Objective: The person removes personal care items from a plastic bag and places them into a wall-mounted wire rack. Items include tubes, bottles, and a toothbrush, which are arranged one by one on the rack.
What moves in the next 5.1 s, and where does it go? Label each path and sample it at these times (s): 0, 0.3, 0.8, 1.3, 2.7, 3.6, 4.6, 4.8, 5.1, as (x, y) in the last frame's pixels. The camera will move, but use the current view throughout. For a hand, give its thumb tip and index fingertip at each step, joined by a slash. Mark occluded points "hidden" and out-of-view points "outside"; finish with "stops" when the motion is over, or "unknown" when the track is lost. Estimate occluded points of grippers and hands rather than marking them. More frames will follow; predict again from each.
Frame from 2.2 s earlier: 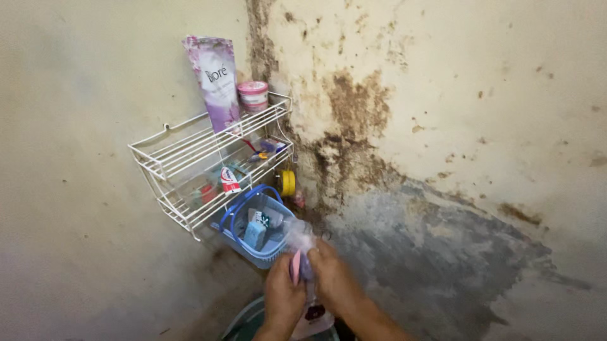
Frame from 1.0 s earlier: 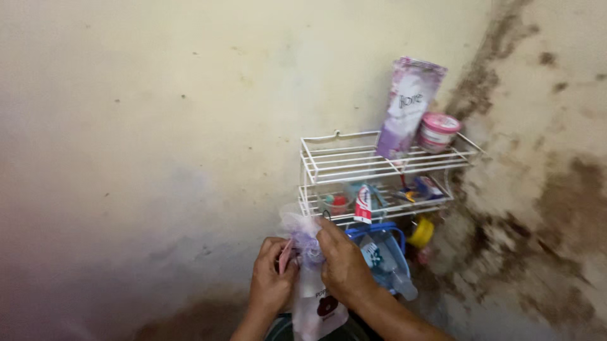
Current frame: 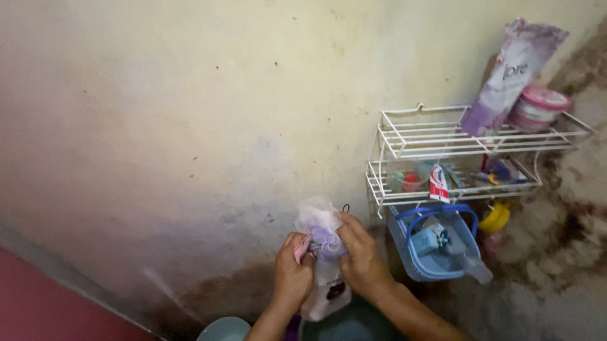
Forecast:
translucent drawstring bag with bear print: (326, 282) (313, 279) (328, 282) (340, 291) hidden hidden (351, 284) (352, 288) (359, 301)
pink tube with yellow cap: (302, 248) (292, 246) (308, 248) (322, 254) outside outside outside stops
purple and white mesh bath puff: (322, 232) (322, 236) (345, 234) (354, 246) (358, 199) (372, 221) (356, 225) (353, 230) (365, 235)
left hand: (313, 255)/(312, 245) (302, 256)/(307, 245) (317, 259)/(322, 251) (331, 262)/(333, 254) outside (598, 133)/(606, 118) (320, 239)/(322, 220) (324, 236)/(328, 221) (373, 252)/(366, 229)
right hand: (348, 252)/(338, 232) (338, 271)/(337, 246) (374, 222)/(373, 215) (364, 264)/(362, 245) (406, 255)/(397, 241) (430, 255)/(419, 239) (381, 245)/(378, 238) (377, 249)/(374, 242) (371, 250)/(369, 245)

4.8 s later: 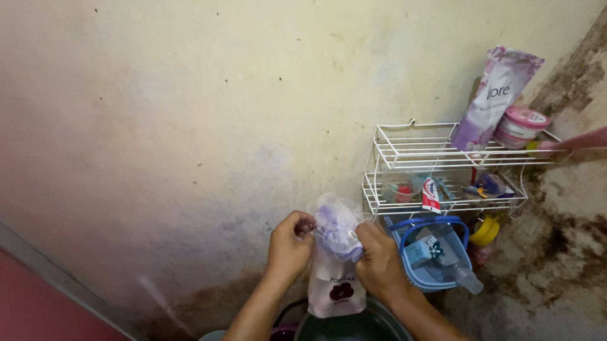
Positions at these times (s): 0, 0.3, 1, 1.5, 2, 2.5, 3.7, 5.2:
translucent drawstring bag with bear print: (336, 282) (341, 293) (339, 296) (340, 290) (333, 282) (337, 288) (326, 280) (303, 275)
purple and white mesh bath puff: (338, 227) (348, 231) (333, 229) (330, 229) (329, 226) (331, 232) (316, 206) (355, 263)
left hand: (311, 234)/(315, 220) (355, 246)/(349, 226) (353, 272)/(324, 226) (342, 274)/(316, 232) (334, 274)/(314, 230) (340, 273)/(322, 228) (327, 282)/(311, 234) (302, 275)/(288, 236)
right hand: (359, 245)/(356, 239) (354, 247)/(351, 241) (355, 250)/(351, 241) (348, 248)/(351, 236) (352, 230)/(349, 226) (349, 245)/(347, 239) (351, 173)/(344, 171) (365, 229)/(368, 232)

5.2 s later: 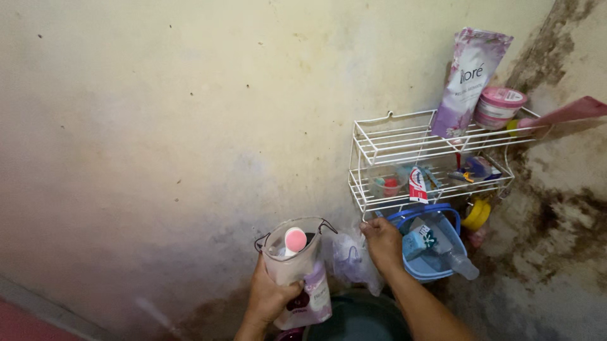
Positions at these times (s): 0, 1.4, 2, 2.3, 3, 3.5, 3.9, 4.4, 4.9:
translucent drawstring bag with bear print: (303, 281) (318, 282) (348, 291) (360, 278) (376, 292) (430, 312) (474, 306) (512, 295) (525, 278)
purple and white mesh bath puff: (356, 260) (371, 239) stops
white and pink facial brush: (295, 242) (321, 246) (333, 254) (357, 239) (408, 242) (450, 245) (515, 210) (548, 167) (499, 157)
left hand: (302, 282)/(283, 244) (320, 289)/(303, 243) (315, 284)/(321, 266) (346, 256)/(340, 256) (379, 258)/(367, 256) (444, 273)/(443, 265) (491, 260)/(478, 258) (522, 256)/(509, 253) (521, 258)/(504, 256)
right hand: (362, 225)/(365, 228) (338, 259)/(345, 259) (363, 264)/(368, 266) (383, 258)/(390, 256) (399, 262)/(389, 259) (452, 264)/(440, 225) (524, 200)/(522, 195) (562, 166)/(579, 164) (509, 154)/(506, 153)

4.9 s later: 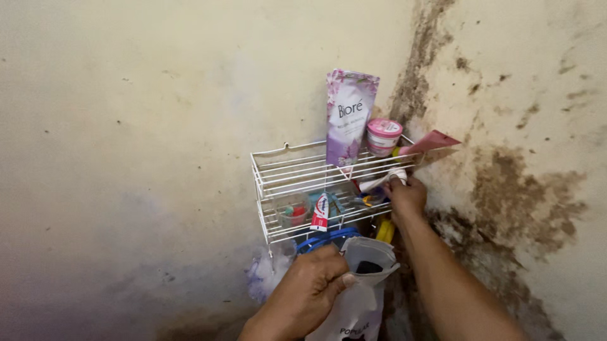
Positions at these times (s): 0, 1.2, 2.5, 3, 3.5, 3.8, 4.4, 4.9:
translucent drawstring bag with bear print: (358, 301) (348, 318) (340, 301) (338, 302) (336, 296) (340, 298) stops
white and pink facial brush: (386, 179) (383, 188) (375, 180) (362, 185) (374, 191) (379, 185) (378, 180) (368, 180)
left hand: (356, 281)/(345, 281) (344, 292)/(337, 292) (332, 291)/(320, 293) (330, 293)/(321, 298) (329, 290)/(319, 292) stops
right hand: (392, 176)/(392, 175) (386, 196)/(400, 183) (387, 187)/(390, 181) (372, 174)/(378, 175) (370, 173)/(375, 170) (376, 180)/(379, 177) (376, 175)/(377, 172) (368, 166)/(369, 166)

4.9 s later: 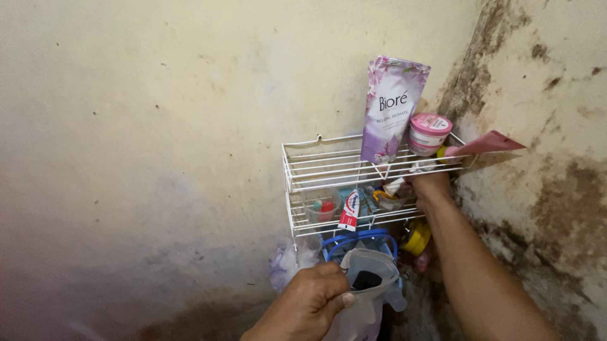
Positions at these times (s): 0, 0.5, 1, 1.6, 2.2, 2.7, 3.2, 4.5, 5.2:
translucent drawstring bag with bear print: (363, 307) (365, 308) (364, 306) (368, 309) (362, 311) (338, 328) outside outside (330, 327)
blue razor: hidden hidden hidden hidden hidden hidden hidden (338, 330) (348, 296)
left hand: (355, 301)/(341, 301) (357, 300)/(346, 304) (359, 299)/(344, 303) (361, 304)/(349, 305) (355, 301)/(344, 299) (349, 293)/(333, 288) (331, 306)/(332, 297) (333, 310)/(353, 264) (327, 291)/(344, 251)
right hand: (406, 163)/(406, 163) (415, 161)/(438, 157) (410, 167)/(422, 160) (416, 186)/(417, 184) (420, 181)/(425, 176) (381, 244)/(377, 239) (380, 308)/(352, 273) (362, 303)/(348, 293) (366, 272)/(370, 281)

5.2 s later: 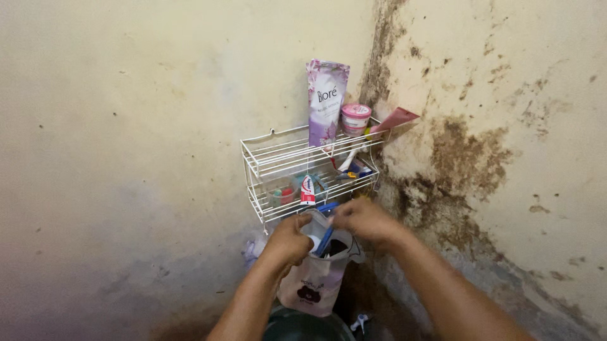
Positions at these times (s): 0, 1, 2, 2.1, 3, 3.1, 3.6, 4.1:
translucent drawstring bag with bear print: (315, 275) (311, 263) (310, 291) (309, 292) (301, 278) (301, 278) (295, 279) (304, 277)
blue razor: (325, 241) (351, 171) (357, 169) stops
left hand: (307, 246)/(312, 216) (302, 245)/(305, 215) (302, 263)/(318, 233) (300, 258)/(317, 233) (289, 262)/(302, 228) (290, 263)/(302, 228) (285, 265)/(299, 231) (293, 267)/(303, 227)
right hand: (333, 224)/(337, 231) (356, 169)/(361, 179) (306, 269)/(309, 264) (303, 269)/(305, 264) (345, 195)/(344, 196) (340, 193)/(340, 194) (343, 187)/(341, 189) (319, 224)/(316, 222)

